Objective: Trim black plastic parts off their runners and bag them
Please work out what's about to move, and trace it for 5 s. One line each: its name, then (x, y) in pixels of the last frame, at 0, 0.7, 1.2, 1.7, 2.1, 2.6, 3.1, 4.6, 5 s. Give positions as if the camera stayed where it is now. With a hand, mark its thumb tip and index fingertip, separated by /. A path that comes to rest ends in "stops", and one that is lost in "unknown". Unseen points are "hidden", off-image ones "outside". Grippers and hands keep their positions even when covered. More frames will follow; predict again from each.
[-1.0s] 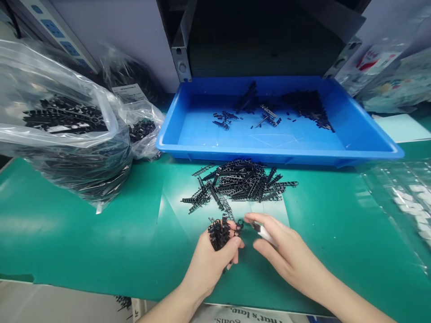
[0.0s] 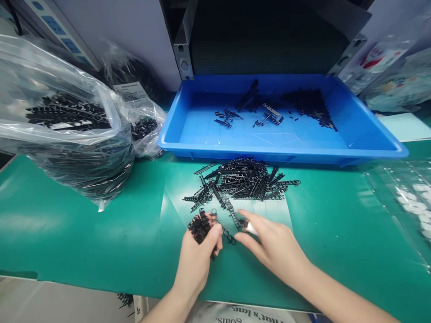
white and black utility knife: (251, 228) (264, 244) (256, 239) (252, 242) (247, 241) (253, 238) (258, 235) (248, 241) (243, 239)
bunch of black plastic strips: (201, 228) (218, 235) (215, 231) (216, 230) (216, 232) (139, 212) hidden hidden hidden
black plastic strip: (228, 235) (238, 229) (236, 246) (237, 244) (238, 231) hidden hidden hidden hidden
black plastic strip: hidden hidden hidden hidden hidden hidden (229, 239) (238, 230) (234, 228)
left hand: (221, 223)/(218, 229) (238, 233)/(235, 232) (238, 230)/(236, 230) (238, 229)/(235, 230) (240, 232)/(233, 231) (169, 204)/(163, 203) (111, 143)/(54, 75) (243, 230)/(241, 237) (237, 228)/(237, 233)
right hand: (237, 231)/(236, 216) (248, 243)/(256, 251) (257, 240)/(240, 225) (254, 243)/(236, 225) (250, 240)/(235, 223) unknown

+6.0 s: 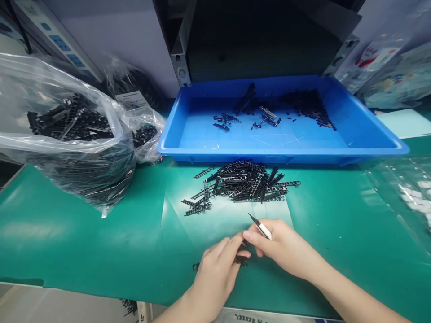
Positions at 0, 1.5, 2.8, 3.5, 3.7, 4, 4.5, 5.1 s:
white and black utility knife: (265, 231) (278, 200) (280, 207) (310, 215) (313, 236) (310, 248) (280, 263) (263, 248)
bunch of black plastic strips: hidden (223, 231) (222, 238) (226, 244) (233, 248) (223, 244) (227, 249) (230, 248)
black plastic strip: hidden hidden hidden (278, 208) (272, 233) (264, 235) (251, 241) (250, 236)
left hand: (238, 252)/(251, 237) (233, 233)/(235, 239) (233, 236)/(231, 241) (246, 236)/(245, 247) (254, 240)/(257, 253) (244, 233)/(246, 242) (253, 244)/(252, 242) (254, 240)/(250, 237)
right hand: (244, 231)/(257, 251) (264, 203)/(265, 185) (276, 212)/(275, 203) (287, 208)/(280, 212) (283, 219)/(272, 224) (280, 221)/(273, 228) (254, 248)/(261, 265) (265, 249)/(247, 229)

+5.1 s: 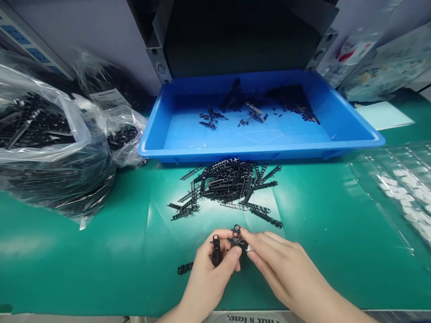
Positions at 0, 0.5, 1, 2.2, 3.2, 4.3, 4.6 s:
white and black utility knife: (249, 249) (248, 250) (268, 234) (265, 238) (250, 250) (254, 246) (250, 247)
bunch of black plastic strips: (216, 251) (216, 251) (219, 246) (222, 247) (220, 246) (222, 241) (218, 241)
black plastic strip: (267, 218) (267, 218) (267, 218) (240, 239) (237, 237) hidden hidden
black plastic strip: hidden hidden hidden (264, 218) (264, 218) (242, 235) (238, 234)
left hand: (239, 242)/(237, 238) (238, 241)/(235, 243) (235, 236)/(234, 239) (244, 249)/(238, 244) (242, 239)/(233, 244) (244, 239)/(239, 247) (240, 238)/(237, 241)
right hand: (251, 250)/(234, 229) (251, 251)/(234, 233) (262, 228)/(252, 212) (259, 241)/(245, 228) (258, 249)/(241, 229) (256, 247)/(241, 231) (252, 249)/(237, 232)

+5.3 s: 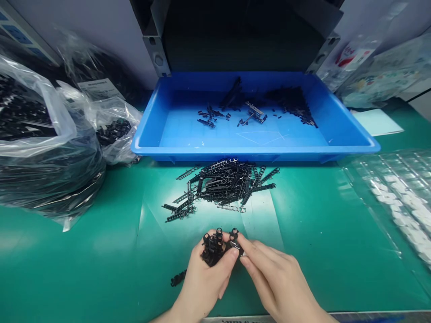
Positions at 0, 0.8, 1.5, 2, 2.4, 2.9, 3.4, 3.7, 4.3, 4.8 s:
white and black utility knife: (244, 255) (258, 216) (256, 246) (249, 252) (245, 254) (252, 247) (207, 266) (239, 247) (255, 254) (236, 253)
bunch of black plastic strips: (212, 249) (191, 241) (215, 242) (216, 243) (215, 245) (213, 244) (111, 250) (140, 251) (196, 246) (201, 248)
black plastic strip: (231, 208) (231, 216) (230, 240) (233, 240) (231, 240) (226, 237) hidden hidden hidden hidden
black plastic strip: (178, 279) hidden hidden hidden hidden hidden (183, 289) (196, 258) (212, 256) (219, 261)
left hand: (238, 243)/(230, 247) (209, 228)/(212, 251) (243, 246)/(232, 238) (243, 246)/(236, 240) (241, 248)/(232, 247) (231, 242)/(227, 250) (134, 234)/(136, 228) (166, 238)/(161, 244) (222, 243)/(220, 250) (227, 246)/(226, 250)
right hand: (247, 256)/(232, 236) (251, 217)/(246, 216) (256, 247)/(240, 232) (250, 253)/(233, 236) (251, 256)/(233, 235) (251, 251)/(237, 232) (213, 262)/(200, 262) (214, 254)/(219, 262) (235, 252)/(229, 255) (239, 255)/(218, 239)

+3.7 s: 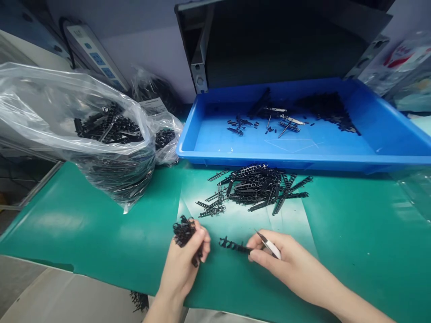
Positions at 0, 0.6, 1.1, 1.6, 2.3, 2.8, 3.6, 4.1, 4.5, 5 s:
white and black utility knife: (272, 248) (289, 256) (268, 252) (264, 251) (285, 218) (355, 259) (286, 251) (281, 255) (280, 252) (288, 218)
bunch of black plastic strips: (186, 234) (231, 238) (236, 241) (235, 241) (88, 163) hidden hidden hidden hidden hidden
black plastic strip: (235, 246) (251, 244) (256, 250) (254, 245) hidden hidden hidden hidden hidden hidden
black plastic strip: hidden hidden hidden hidden hidden (307, 224) (268, 237) (268, 240) (265, 238) (257, 246)
left hand: (206, 227)/(201, 233) (257, 238)/(253, 247) (261, 242)/(258, 248) (259, 243)/(255, 259) (125, 151)/(109, 146) (216, 192)/(207, 174) (276, 243)/(268, 244) (277, 246)/(266, 246) (275, 241)/(268, 244) (249, 226)/(260, 231)
right hand: (247, 250)/(251, 258) (268, 250)/(261, 254) (272, 255)/(250, 237) (272, 252)/(249, 234) (276, 217)/(276, 219) (315, 242)/(323, 249) (288, 253)/(266, 235) (288, 257)/(265, 236) (288, 252)/(265, 235) (284, 218)/(282, 219)

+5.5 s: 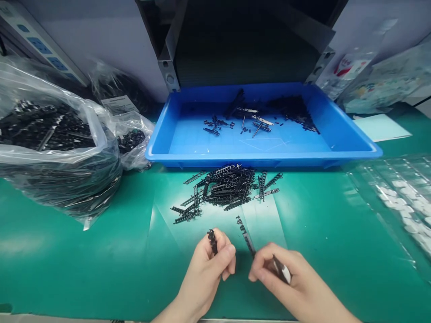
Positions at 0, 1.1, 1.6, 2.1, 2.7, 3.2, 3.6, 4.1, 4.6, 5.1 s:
white and black utility knife: (284, 271) (254, 254) (254, 253) (254, 241) (288, 206) (271, 263) (254, 253) (253, 254) (279, 232) (287, 250)
black plastic strip: (213, 241) (223, 255) (224, 252) hidden hidden hidden hidden hidden hidden hidden
black plastic strip: (246, 237) (242, 241) (241, 240) (234, 234) hidden hidden hidden hidden hidden hidden
black plastic strip: hidden hidden hidden hidden (270, 195) (233, 241) (240, 241) (243, 242) (239, 237) hidden
black plastic strip: hidden hidden hidden hidden hidden (272, 210) (272, 210) (272, 210) (272, 210) (257, 232)
left hand: (234, 240)/(222, 257) (249, 248)/(243, 245) (245, 247)/(242, 246) (237, 238)/(236, 245) (236, 237)/(236, 255) (238, 240)/(241, 238) (241, 246)/(237, 244) (244, 248)/(240, 246) (242, 238)/(239, 251) (242, 237)/(236, 241)
right hand: (256, 263)/(258, 280) (259, 257)/(240, 234) (258, 257)/(239, 235) (257, 243)/(243, 225) (280, 206)/(285, 214) (251, 258)/(254, 269) (256, 256)/(238, 237) (258, 256)/(239, 237) (273, 228)/(265, 215) (269, 243)/(276, 255)

